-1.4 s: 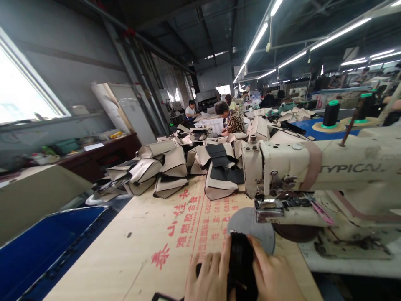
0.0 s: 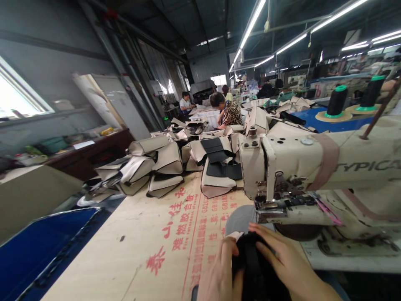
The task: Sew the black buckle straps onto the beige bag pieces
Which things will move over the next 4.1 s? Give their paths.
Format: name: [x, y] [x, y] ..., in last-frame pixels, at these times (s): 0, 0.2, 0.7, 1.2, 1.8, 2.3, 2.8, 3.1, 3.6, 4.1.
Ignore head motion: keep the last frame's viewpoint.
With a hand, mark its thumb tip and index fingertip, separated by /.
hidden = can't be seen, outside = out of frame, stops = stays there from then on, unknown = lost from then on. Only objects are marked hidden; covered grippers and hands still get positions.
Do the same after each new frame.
beige and black bag with buckle strap: [252, 269] [250, 268] [252, 258] [254, 258] [255, 261] [253, 267] [250, 275] [253, 279] [256, 282] [254, 283]
left hand: [232, 267]/[237, 255] [230, 245]/[241, 236] [250, 270]/[257, 251] [245, 255]/[258, 245] [243, 251]/[255, 247] [246, 240]/[254, 242] [248, 237]/[248, 243] [252, 238]/[250, 244] [254, 240]/[258, 242] [251, 248]/[254, 242]
right hand: [259, 246]/[250, 234] [254, 246]/[243, 237] [266, 254]/[254, 253] [261, 252]/[265, 261] [262, 249]/[258, 238] [261, 242]/[254, 242] [259, 240]/[257, 245] [261, 244]/[257, 238] [267, 248]/[258, 240] [262, 240]/[259, 245]

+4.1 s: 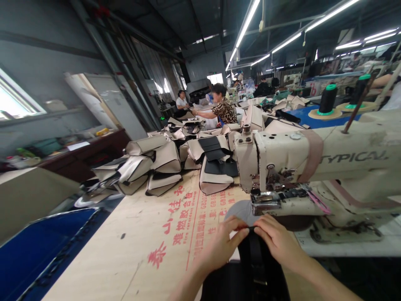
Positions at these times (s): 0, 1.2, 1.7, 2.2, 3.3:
beige and black bag with buckle strap: [249, 268] [230, 226] [226, 219] [220, 229] [211, 227]
right hand: [256, 229]/[254, 234] [254, 208]/[246, 212] [255, 202]/[248, 207] [257, 204]/[249, 212] [256, 205]/[251, 213]

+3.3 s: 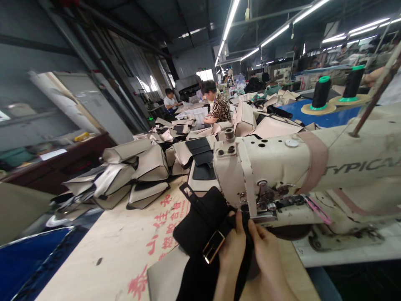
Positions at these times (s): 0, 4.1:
left hand: [238, 221]/[237, 214] [236, 209]/[237, 216]
right hand: [250, 223]/[245, 231] [249, 225]/[255, 243]

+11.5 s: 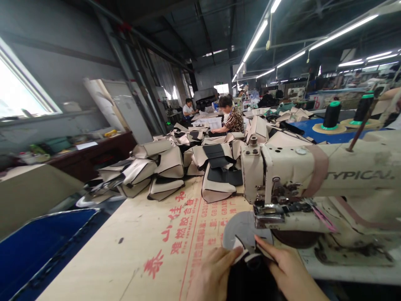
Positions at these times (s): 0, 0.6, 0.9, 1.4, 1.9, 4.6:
beige and black bag with buckle strap: [247, 276] [245, 274] [247, 268] [245, 267] [242, 264] [220, 242]
left hand: [231, 258]/[244, 250] [238, 262]/[247, 253] [237, 250]/[240, 245] [231, 255]/[247, 241] [232, 248]/[244, 245] [250, 219]/[247, 217]
right hand: [269, 259]/[253, 238] [260, 258]/[247, 245] [254, 253]/[255, 262] [252, 251]/[256, 263] [257, 249]/[241, 243] [258, 216]/[251, 217]

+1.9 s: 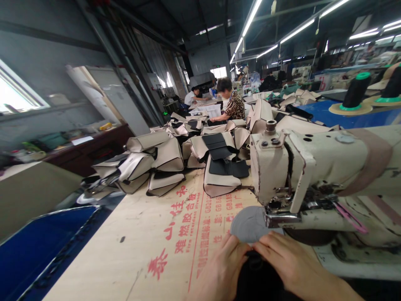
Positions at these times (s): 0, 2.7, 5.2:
beige and black bag with buckle strap: [257, 279] [229, 250] [226, 255]
left hand: [244, 260]/[259, 256] [262, 220]/[257, 216] [262, 211]/[259, 221]
right hand: [273, 257]/[253, 251] [274, 219]/[263, 218] [360, 245]/[352, 237]

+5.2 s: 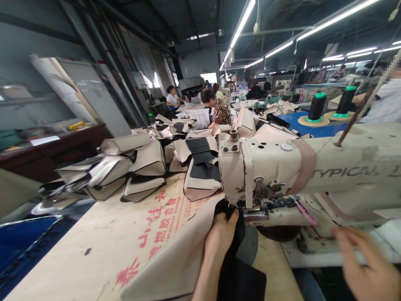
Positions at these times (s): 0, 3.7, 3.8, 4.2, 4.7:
beige and black bag with buckle strap: [197, 259] [173, 262] [170, 266] [186, 260] [145, 290]
small metal thread snips: hidden hidden [272, 261] [231, 226] hidden
left hand: [234, 214]/[232, 224] [177, 265]/[190, 251] [179, 271]/[192, 256] [190, 246]/[199, 234] [169, 290]/[186, 268]

